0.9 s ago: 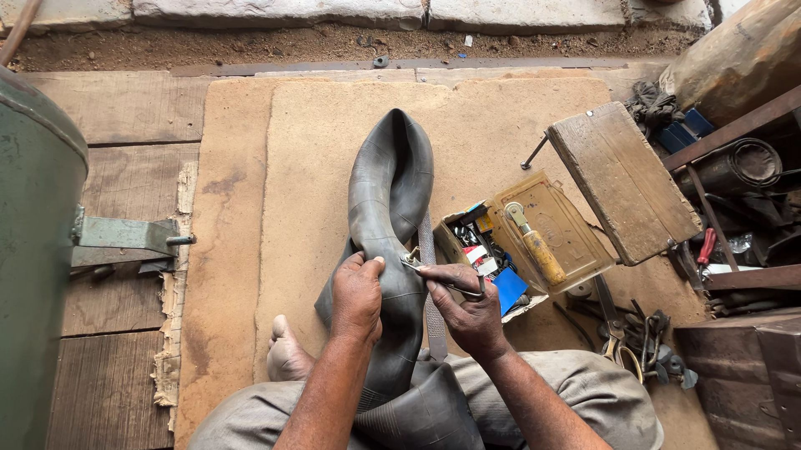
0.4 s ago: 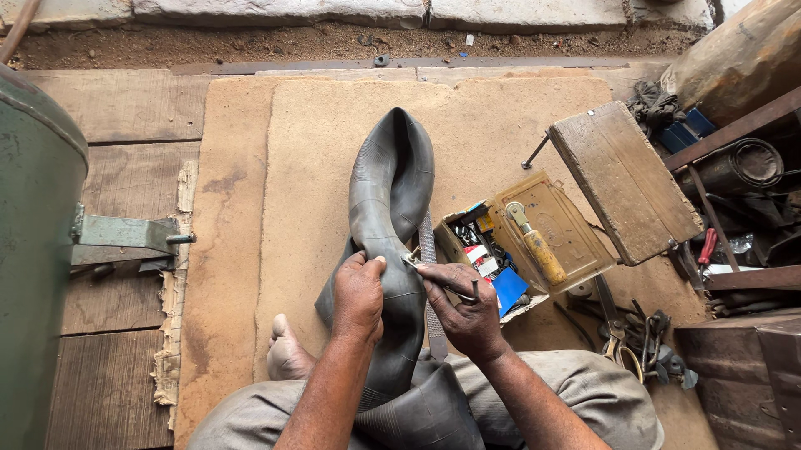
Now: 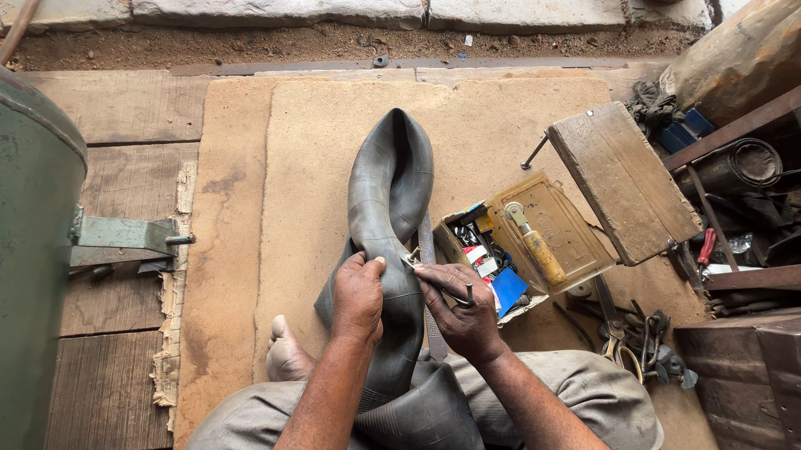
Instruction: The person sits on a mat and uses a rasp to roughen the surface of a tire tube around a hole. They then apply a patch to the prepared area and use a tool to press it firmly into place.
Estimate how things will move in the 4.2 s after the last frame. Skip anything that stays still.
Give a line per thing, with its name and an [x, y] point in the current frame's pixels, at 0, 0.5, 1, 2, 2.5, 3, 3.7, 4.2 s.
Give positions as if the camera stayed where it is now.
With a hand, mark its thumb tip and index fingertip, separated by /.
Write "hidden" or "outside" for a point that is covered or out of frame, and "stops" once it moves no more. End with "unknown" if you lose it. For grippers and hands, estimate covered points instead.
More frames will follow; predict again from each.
bent metal wire tool: [446, 289] [447, 290] [446, 290] [462, 284] stops
left hand: [380, 257]/[386, 248] [380, 257]/[385, 248] [380, 257]/[384, 250] [388, 260]/[394, 252] [390, 257]/[403, 257] [389, 254]/[398, 255] [380, 246]/[398, 251] [391, 254]/[399, 262]
right hand: [420, 285]/[415, 271] [421, 286]/[419, 272] [420, 287]/[417, 272] [438, 275]/[434, 255] [432, 274]/[427, 252] stops

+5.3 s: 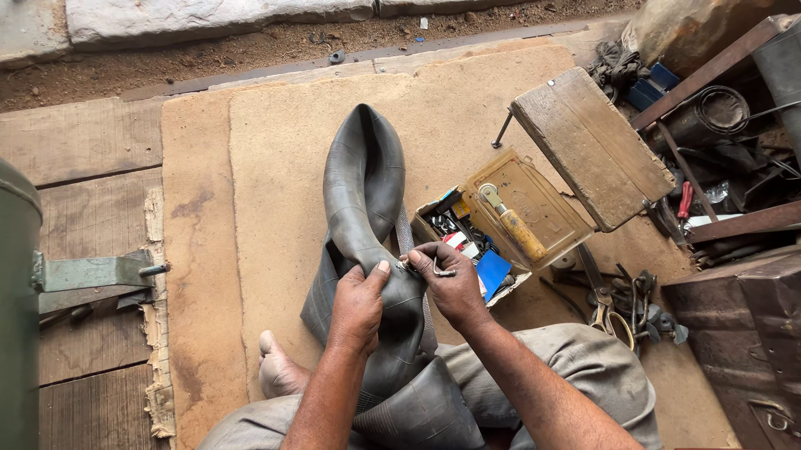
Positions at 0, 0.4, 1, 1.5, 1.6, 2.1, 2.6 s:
left hand: [384, 261]/[394, 260] [385, 262]/[397, 259] [385, 262]/[396, 259] [385, 266]/[395, 269] [388, 272]/[395, 274] [385, 274]/[393, 272] [361, 251]/[375, 259]
right hand: [413, 256]/[409, 256] [418, 253]/[411, 255] [416, 253]/[409, 253] [407, 258]/[406, 255] [407, 260]/[405, 254] [402, 265]/[400, 254] [408, 266]/[419, 213]

